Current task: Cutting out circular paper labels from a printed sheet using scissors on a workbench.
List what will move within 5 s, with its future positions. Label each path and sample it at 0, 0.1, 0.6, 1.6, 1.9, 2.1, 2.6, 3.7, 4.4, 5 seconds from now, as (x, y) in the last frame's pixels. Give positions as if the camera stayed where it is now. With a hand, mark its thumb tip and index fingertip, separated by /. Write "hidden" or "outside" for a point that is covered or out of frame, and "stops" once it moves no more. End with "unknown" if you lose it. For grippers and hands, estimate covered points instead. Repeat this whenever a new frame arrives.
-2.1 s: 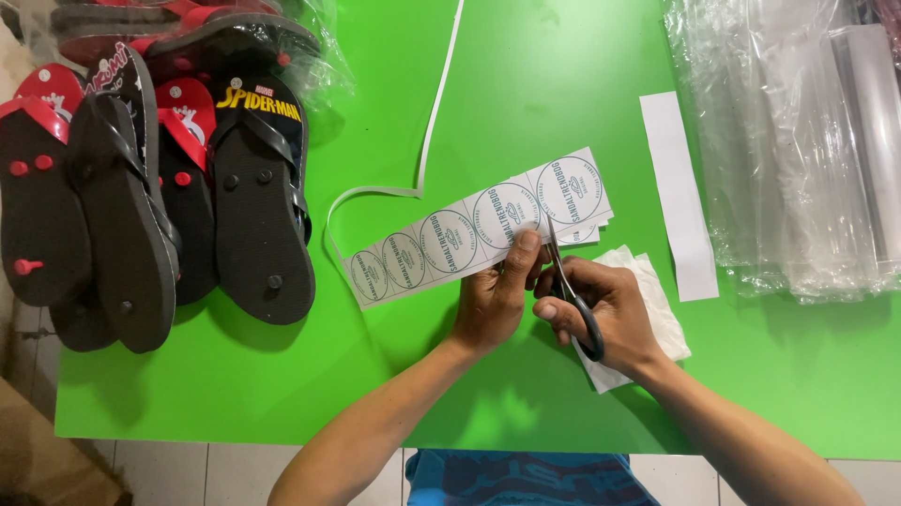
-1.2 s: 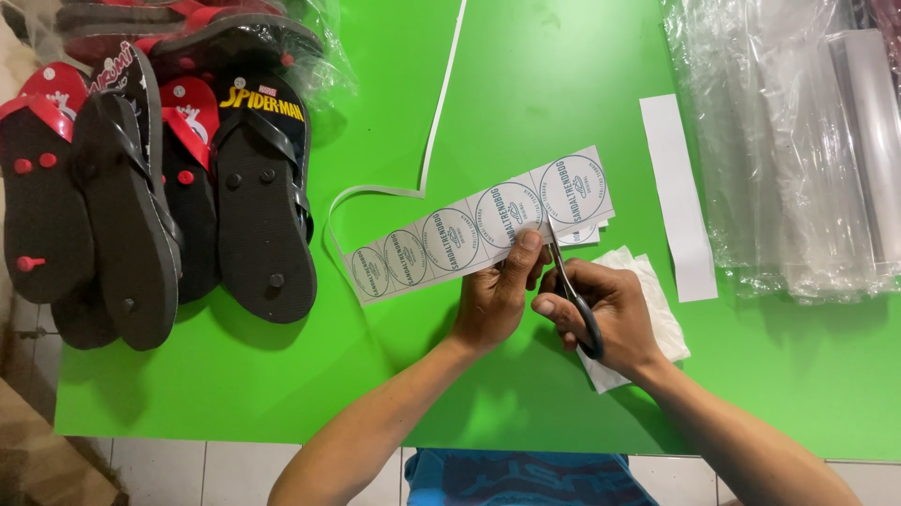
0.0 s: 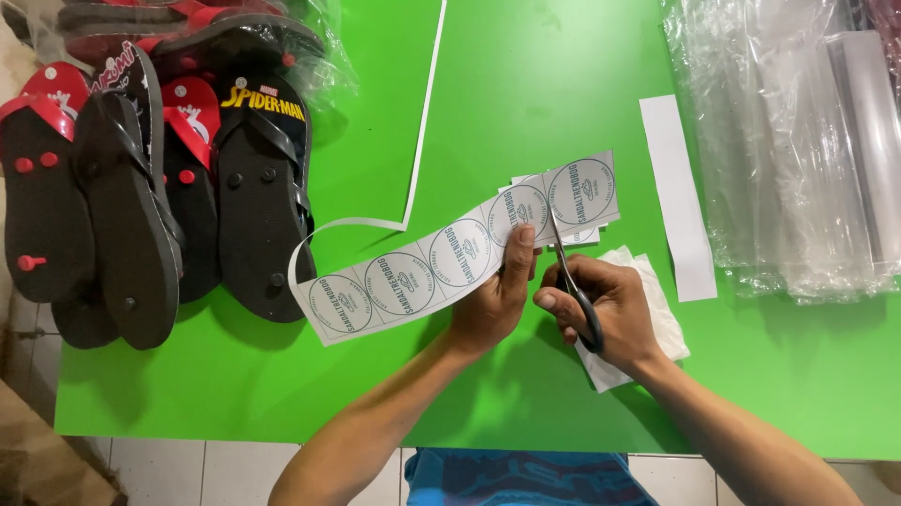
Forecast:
black-handled scissors: (569, 281) (569, 281) (570, 281) (577, 279) (578, 278) (578, 278) (578, 277) (582, 269) stops
strip of printed round labels: (434, 267) (434, 268) (433, 261) (441, 264) (442, 263) (442, 263) (442, 262) (449, 258) (451, 258) (450, 251)
left hand: (530, 234)/(541, 262) (532, 235)/(542, 262) (533, 230)/(541, 258) (549, 228)/(554, 240) (548, 235)/(553, 236) (548, 238)/(553, 233) (548, 237)/(554, 229) (557, 239)/(565, 230) (561, 243)/(561, 222) (554, 247)/(550, 225)
right hand: (536, 296)/(549, 297) (537, 296)/(549, 297) (538, 295)/(550, 297) (544, 286)/(554, 287) (545, 286)/(554, 289) (546, 285)/(555, 288) (545, 282)/(555, 286) (551, 275)/(558, 276) (551, 274)/(557, 279) (549, 268)/(554, 276)

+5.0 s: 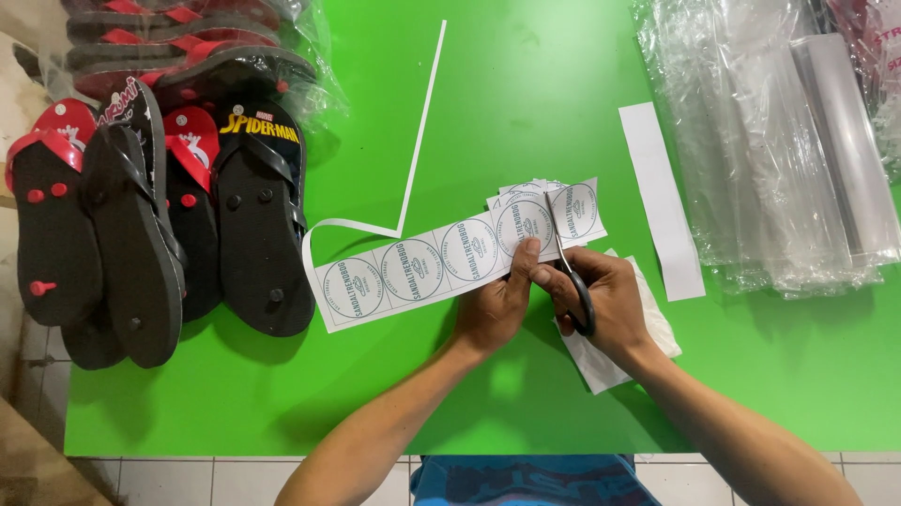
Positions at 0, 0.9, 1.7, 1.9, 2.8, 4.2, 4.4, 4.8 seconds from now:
black-handled scissors: (567, 270) (565, 262) (578, 187) (578, 183) (562, 180) (602, 232) (609, 233) (558, 278)
strip of printed round labels: (441, 260) (439, 253) (419, 201) (421, 192) (415, 191) stops
single square label with round logo: hidden (566, 191) (557, 197) (558, 196) (527, 196) (531, 234) (535, 234) (477, 211)
left hand: (540, 252)/(536, 231) (537, 231)/(541, 243) (480, 267)/(450, 281) (458, 243)/(425, 267) (515, 241)/(486, 214) (557, 253)/(541, 238) (567, 260)/(552, 252) (502, 229)/(504, 248)
right hand: (537, 272)/(542, 280) (539, 265)/(545, 279) (571, 208)/(573, 162) (568, 207)/(574, 164) (564, 205)/(556, 165) (550, 243)/(574, 218) (555, 240)/(581, 218) (525, 297)/(535, 268)

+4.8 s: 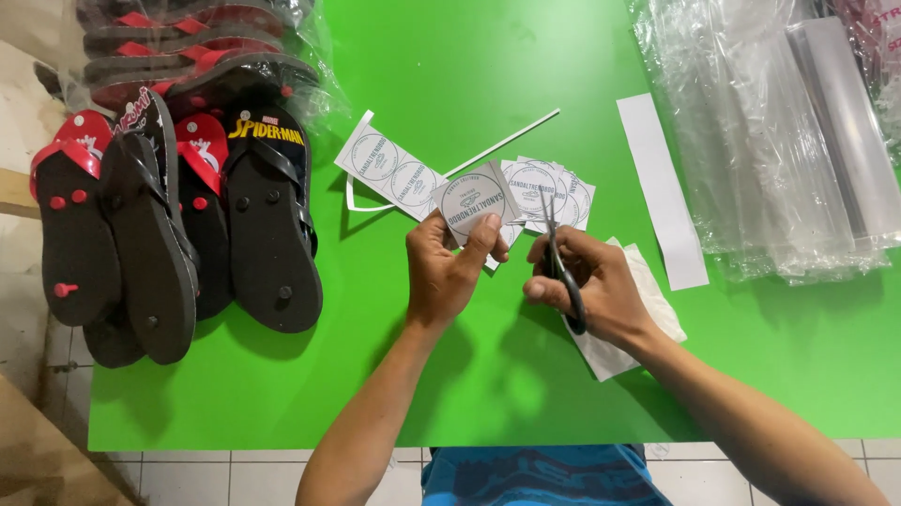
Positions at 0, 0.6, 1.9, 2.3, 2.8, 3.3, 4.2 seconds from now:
black-handled scissors: (558, 267) (547, 283) stops
single square label with round logo: (474, 202) (486, 218) stops
left hand: (499, 219)/(502, 238) (513, 231)/(514, 240) stops
right hand: (525, 286)/(535, 258) (517, 309)/(524, 284) (518, 306)/(524, 284) (520, 301)/(528, 284) (517, 297)/(528, 287) stops

